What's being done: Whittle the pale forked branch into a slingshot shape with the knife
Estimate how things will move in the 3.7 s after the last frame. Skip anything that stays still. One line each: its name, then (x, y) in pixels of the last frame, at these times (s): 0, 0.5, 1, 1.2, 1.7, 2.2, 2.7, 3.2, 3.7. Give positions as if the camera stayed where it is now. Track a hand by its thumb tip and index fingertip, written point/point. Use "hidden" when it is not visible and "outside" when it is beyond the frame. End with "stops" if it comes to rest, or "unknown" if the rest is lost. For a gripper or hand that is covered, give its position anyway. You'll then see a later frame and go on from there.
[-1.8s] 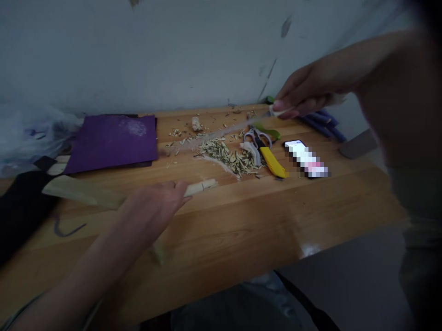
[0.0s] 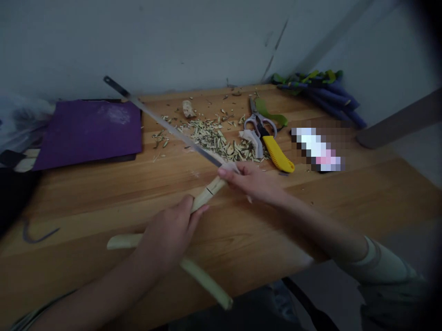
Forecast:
pale forked branch: (198, 201) (174, 178) (176, 176) stops
hacksaw blade with white wrapped handle: (173, 130) (175, 166) (179, 169) (179, 165) (187, 161) (183, 164) (186, 165) (195, 152) (187, 166)
left hand: (201, 206)/(191, 216) (180, 181)/(175, 193) (180, 179)/(178, 190) (180, 179)/(178, 190) (179, 178)/(176, 191) (178, 177)/(178, 189) stops
right hand: (220, 171)/(231, 185) (222, 188)/(222, 194) (227, 190)/(225, 194) (227, 188)/(226, 193) (228, 183)/(229, 189) (226, 187)/(228, 192) (226, 185)/(228, 193) (233, 175)/(233, 185) (227, 183)/(228, 191)

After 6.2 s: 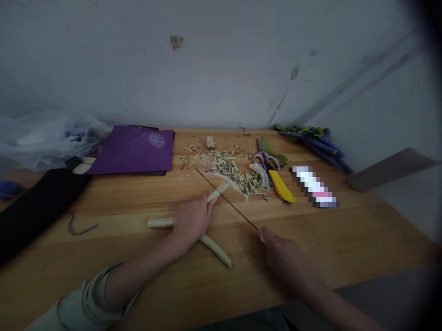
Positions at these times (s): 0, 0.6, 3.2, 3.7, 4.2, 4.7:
pale forked branch: (212, 197) (213, 198) (211, 196) (202, 207) (207, 229) (215, 241)
hacksaw blade with white wrapped handle: (229, 202) (215, 188) (210, 186) (216, 173) (211, 188) (218, 191)
left hand: (215, 202)/(206, 208) (215, 204)/(206, 209) (213, 201)/(203, 207) (205, 213)/(195, 219) (210, 237)/(199, 242) (218, 251)/(206, 255)
right hand: (266, 241)/(258, 241) (249, 226)/(243, 226) (244, 213)/(237, 213) (245, 194)/(247, 202) (232, 211)/(228, 202) (227, 226)/(243, 238)

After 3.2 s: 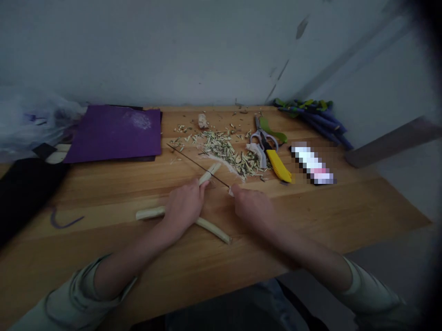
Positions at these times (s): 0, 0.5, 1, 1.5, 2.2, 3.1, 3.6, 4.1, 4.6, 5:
pale forked branch: (204, 179) (194, 190) (201, 213) (209, 224) (210, 227) (188, 207) (186, 197) (186, 176) (187, 176) (190, 177)
hacksaw blade with white wrapped handle: (202, 168) (209, 154) (202, 170) (210, 173) (210, 173) (206, 171) (204, 166) (189, 167) (193, 170) (204, 176)
left hand: (206, 184)/(196, 191) (198, 197)/(189, 203) (204, 220)/(193, 225) (213, 234)/(201, 238) (212, 237)/(201, 242) (192, 212)/(181, 222) (190, 201)/(183, 212) (189, 179)/(184, 188) (190, 179)/(183, 188) (193, 181)/(184, 189)
right hand: (239, 194)/(232, 195) (240, 175)/(242, 183) (226, 193)/(222, 184) (222, 209)/(238, 220) (224, 211)/(238, 223) (242, 176)/(246, 171) (242, 179)/(241, 178) (231, 198)/(221, 196) (235, 199)/(228, 201) (244, 207)/(237, 206)

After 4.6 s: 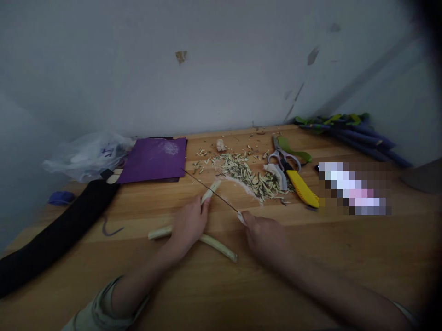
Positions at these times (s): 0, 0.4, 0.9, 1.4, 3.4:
pale forked branch: (205, 197) (208, 197) (225, 211) (221, 208) (213, 196)
hacksaw blade with white wrapped handle: (211, 191) (221, 197) (222, 192) hidden (236, 206)
left hand: (208, 200)/(202, 208) (210, 202)/(203, 209) (227, 215)/(218, 220) (223, 212)/(214, 217) (215, 201)/(208, 206)
right hand: (251, 223)/(245, 225) (262, 233)/(255, 231) (257, 232)/(251, 232) unknown

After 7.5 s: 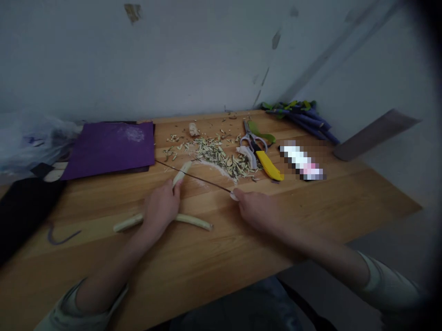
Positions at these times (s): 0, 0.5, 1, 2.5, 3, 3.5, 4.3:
pale forked branch: (178, 179) (181, 183) (201, 194) (192, 185) stops
hacksaw blade with white wrapped handle: (198, 178) (190, 179) (199, 178) (206, 185) (190, 174) (187, 172) hidden
left hand: (181, 184)/(174, 191) (185, 186)/(177, 194) (203, 196)/(194, 200) (196, 190)/(188, 196) (195, 189)/(187, 196) (196, 190)/(187, 197) (192, 189)/(183, 196)
right hand: (242, 202)/(236, 201) (231, 206)/(226, 205) (227, 203)/(223, 202) (243, 218)/(238, 217) (236, 208)/(231, 208) (230, 203)/(225, 202) unknown

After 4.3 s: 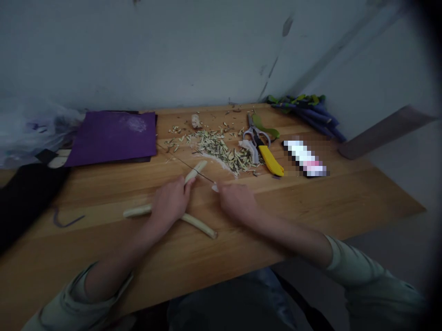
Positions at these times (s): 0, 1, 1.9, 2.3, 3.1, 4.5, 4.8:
pale forked branch: (190, 177) (187, 175) (188, 178) (181, 184) (192, 195) (209, 220) (207, 214)
hacksaw blade with white wrapped handle: hidden (180, 163) (178, 161) (210, 139) (204, 166) stops
left hand: (193, 180)/(184, 187) (191, 180)/(183, 187) (193, 187)/(184, 193) (185, 188)/(180, 199) (194, 201)/(188, 210) (214, 228)/(200, 233) (211, 221)/(198, 227)

